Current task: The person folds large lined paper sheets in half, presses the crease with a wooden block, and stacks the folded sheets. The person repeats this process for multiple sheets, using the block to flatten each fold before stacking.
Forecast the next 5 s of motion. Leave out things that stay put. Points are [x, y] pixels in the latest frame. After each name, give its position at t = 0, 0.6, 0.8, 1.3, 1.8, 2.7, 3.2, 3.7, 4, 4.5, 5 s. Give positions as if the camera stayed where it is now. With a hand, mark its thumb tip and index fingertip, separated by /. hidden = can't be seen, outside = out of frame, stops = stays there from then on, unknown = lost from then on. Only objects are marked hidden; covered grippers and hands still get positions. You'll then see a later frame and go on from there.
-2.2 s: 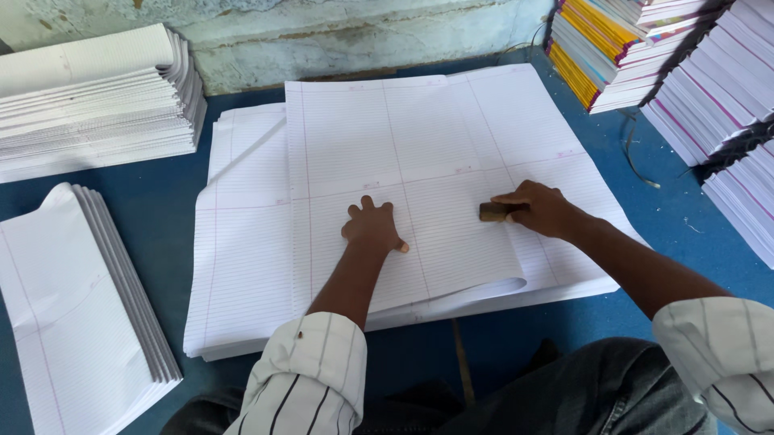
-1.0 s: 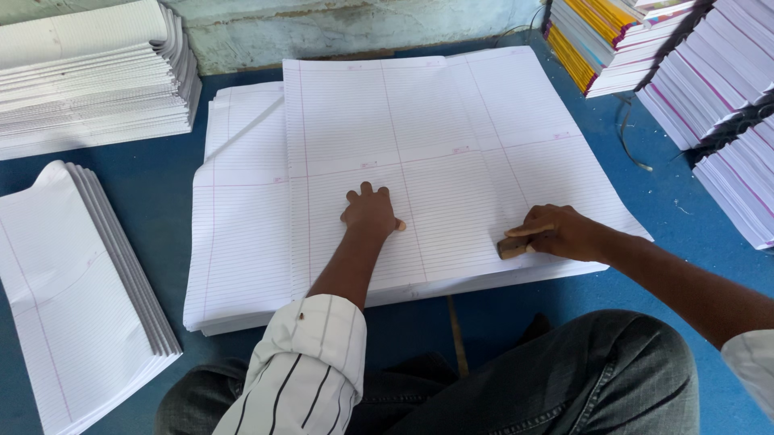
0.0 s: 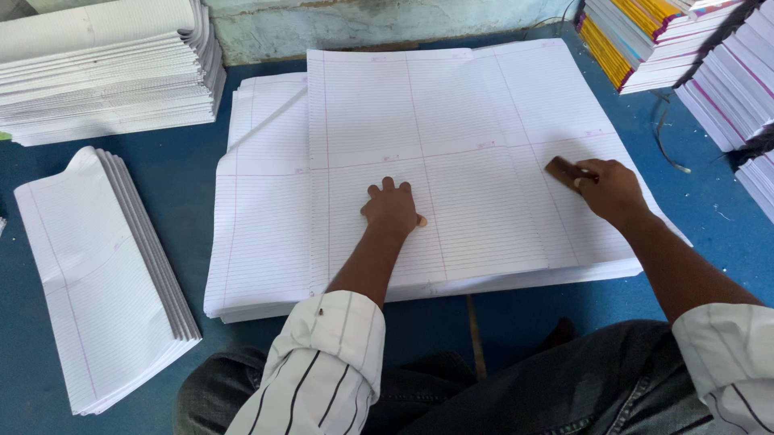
brown wooden block: [571, 176] [571, 162] [578, 169] [596, 185] stops
folded lined paper sheet: [418, 161] [420, 161] [421, 160] [419, 159] [418, 155] [440, 157] [460, 156] [443, 159] [437, 159] [430, 158] [420, 158]
left hand: [425, 225]/[403, 194] [426, 224]/[405, 196] [427, 223]/[406, 195] [427, 224]/[404, 194] [416, 218]/[392, 197] [335, 196]/[327, 187] [366, 199]/[357, 197] [366, 195]/[359, 186] [365, 195]/[360, 185] [365, 194]/[361, 186] [371, 188]/[363, 184]
right hand: [577, 183]/[577, 167] [561, 168]/[563, 158] [535, 186]/[543, 169] [517, 193]/[534, 177] [505, 173]/[520, 176] [524, 154]/[530, 151] [528, 137]/[532, 128] [468, 161]/[490, 139] [475, 167]/[470, 157] [459, 173]/[479, 144] [450, 181]/[461, 148]

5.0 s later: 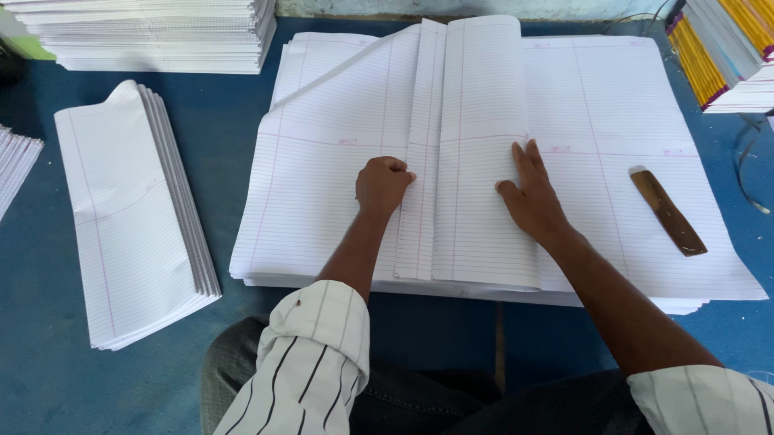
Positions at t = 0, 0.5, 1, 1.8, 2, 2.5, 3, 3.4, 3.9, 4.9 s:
left hand: [412, 178]/[404, 172] [426, 187]/[406, 175] [420, 188]/[405, 171] [405, 185]/[408, 173] [404, 181]/[407, 171] [414, 176]/[406, 173] [413, 171]/[406, 176] [412, 171]/[398, 176] [397, 170]/[396, 175] [421, 169]/[422, 168]
right hand: [501, 183]/[519, 148] [480, 188]/[501, 153] [496, 175]/[517, 146] [476, 185]/[503, 148] [475, 187]/[501, 150] [472, 187]/[500, 149] [483, 175]/[500, 150] [478, 184]/[495, 154] [476, 187]/[489, 158] [473, 187]/[479, 162]

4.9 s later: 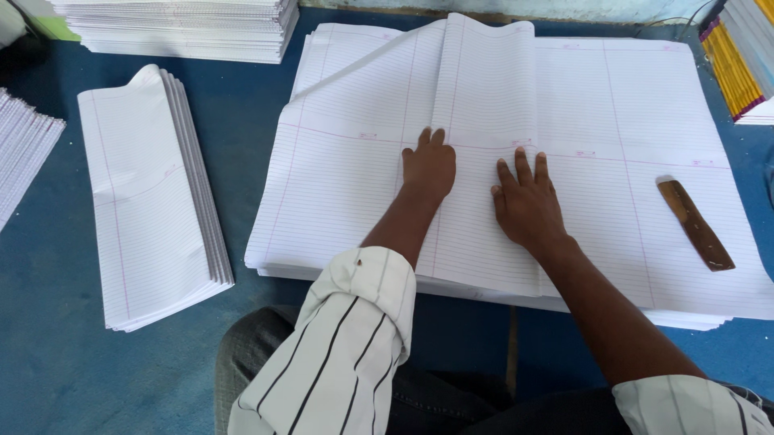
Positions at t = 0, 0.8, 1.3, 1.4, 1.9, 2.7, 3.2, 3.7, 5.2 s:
brown wooden block: [697, 225] [697, 225] [680, 203] [683, 212] [658, 200] [532, 184] [533, 183] [534, 167] [534, 78]
left hand: [441, 168]/[442, 166] [468, 194]/[446, 147] [467, 193]/[450, 146] [466, 193]/[457, 143] [466, 192]/[465, 146] [466, 192]/[463, 144] [469, 194]/[460, 133] [468, 195]/[457, 138] [467, 197]/[457, 142]
right hand: [495, 189]/[502, 163] [541, 174]/[546, 152] [664, 202]/[693, 196] [674, 217]/[694, 228] [649, 204]/[664, 192] [533, 194]/[526, 169] [535, 196]/[530, 171] [537, 179]/[531, 155] [537, 95]/[532, 75]

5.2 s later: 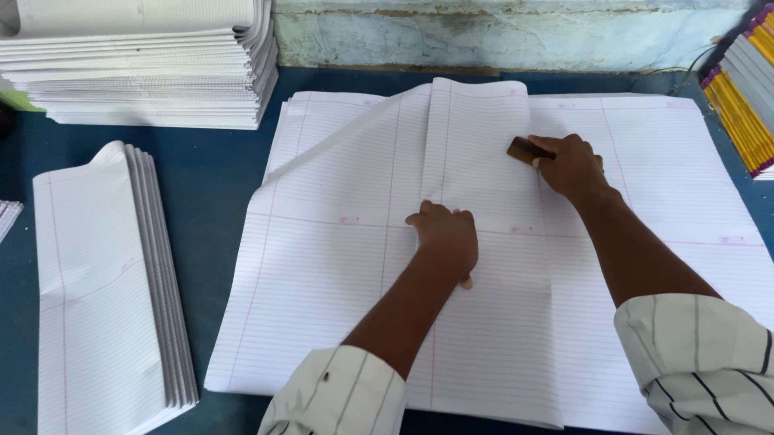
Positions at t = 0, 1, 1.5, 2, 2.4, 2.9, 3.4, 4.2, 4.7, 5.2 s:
brown wooden block: [533, 153] [531, 107] [534, 111] [538, 146] [536, 176] [531, 205] [536, 238] [547, 300] [546, 335] [549, 376]
folded lined paper sheet: [485, 233] [484, 227] [486, 229] [483, 236] [481, 242] [477, 240] [477, 241] [476, 248] stops
left hand: [464, 290]/[450, 221] [465, 293]/[452, 211] [466, 292]/[453, 210] [466, 292]/[451, 214] [464, 297]/[451, 219] [460, 289]/[467, 236] [459, 291]/[463, 244] [454, 335]/[465, 253] [456, 330]/[440, 253] [458, 333]/[429, 291]
right hand: [537, 164]/[529, 141] [532, 120]/[537, 97] [535, 122]/[538, 102] [537, 157]/[535, 135] [534, 183]/[531, 160] [531, 210]/[526, 184] [537, 239]/[531, 211] [548, 296]/[538, 265] [554, 334]/[536, 300] [560, 371]/[534, 336]

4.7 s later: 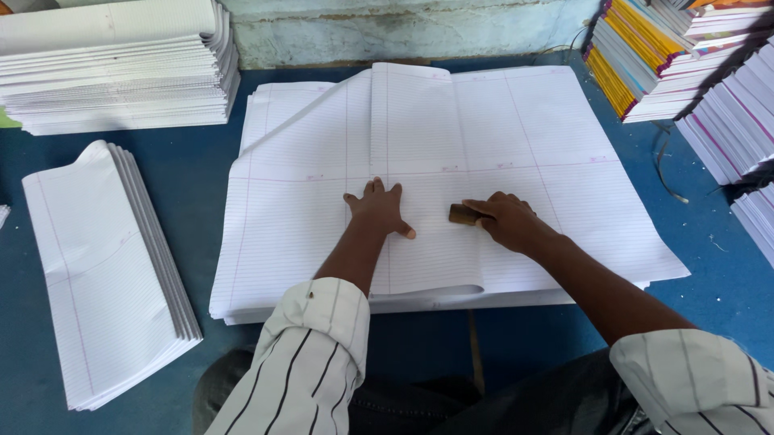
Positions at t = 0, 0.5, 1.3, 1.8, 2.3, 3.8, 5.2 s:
brown wooden block: [470, 216] [474, 241] [484, 279] [511, 245] [647, 199] [674, 302] [674, 302]
left hand: [412, 240]/[395, 188] [413, 238]/[389, 213] [413, 235]/[389, 224] [413, 237]/[387, 225] [412, 237]/[386, 225] [413, 235]/[386, 223] [407, 224]/[369, 195]
right hand: [480, 223]/[467, 205] [486, 245]/[466, 226] [496, 277]/[471, 265] [517, 247]/[494, 231] [647, 207]/[651, 179] [657, 175]/[663, 162] [459, 205]/[466, 203]

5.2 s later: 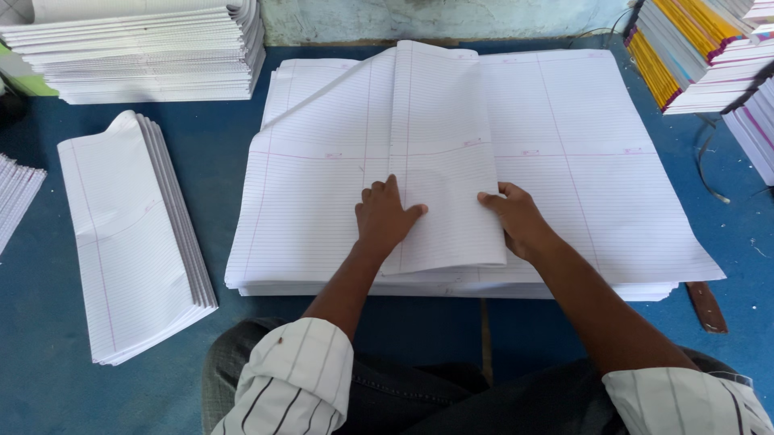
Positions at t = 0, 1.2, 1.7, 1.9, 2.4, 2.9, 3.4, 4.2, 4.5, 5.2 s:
folded lined paper sheet: [441, 156] [415, 144] [276, 129] [219, 134] [94, 177] [89, 211] [114, 222] stops
left hand: [426, 211]/[388, 180] [375, 190]/[364, 169] [231, 188]/[222, 167] [175, 199]/[162, 178] [60, 244]/[32, 227] [63, 274]/[44, 261] [99, 285]/[72, 279] [99, 279]/[71, 258] [134, 231]/[121, 206] [329, 222]/[324, 198]
right hand: [481, 193]/[488, 192] [443, 194]/[456, 175] [307, 188]/[324, 162] [256, 193]/[272, 168] [150, 241]/[162, 218] [148, 260]/[160, 236] [168, 271]/[177, 232] [153, 264]/[167, 238] [170, 225]/[178, 193] [347, 202]/[352, 190]

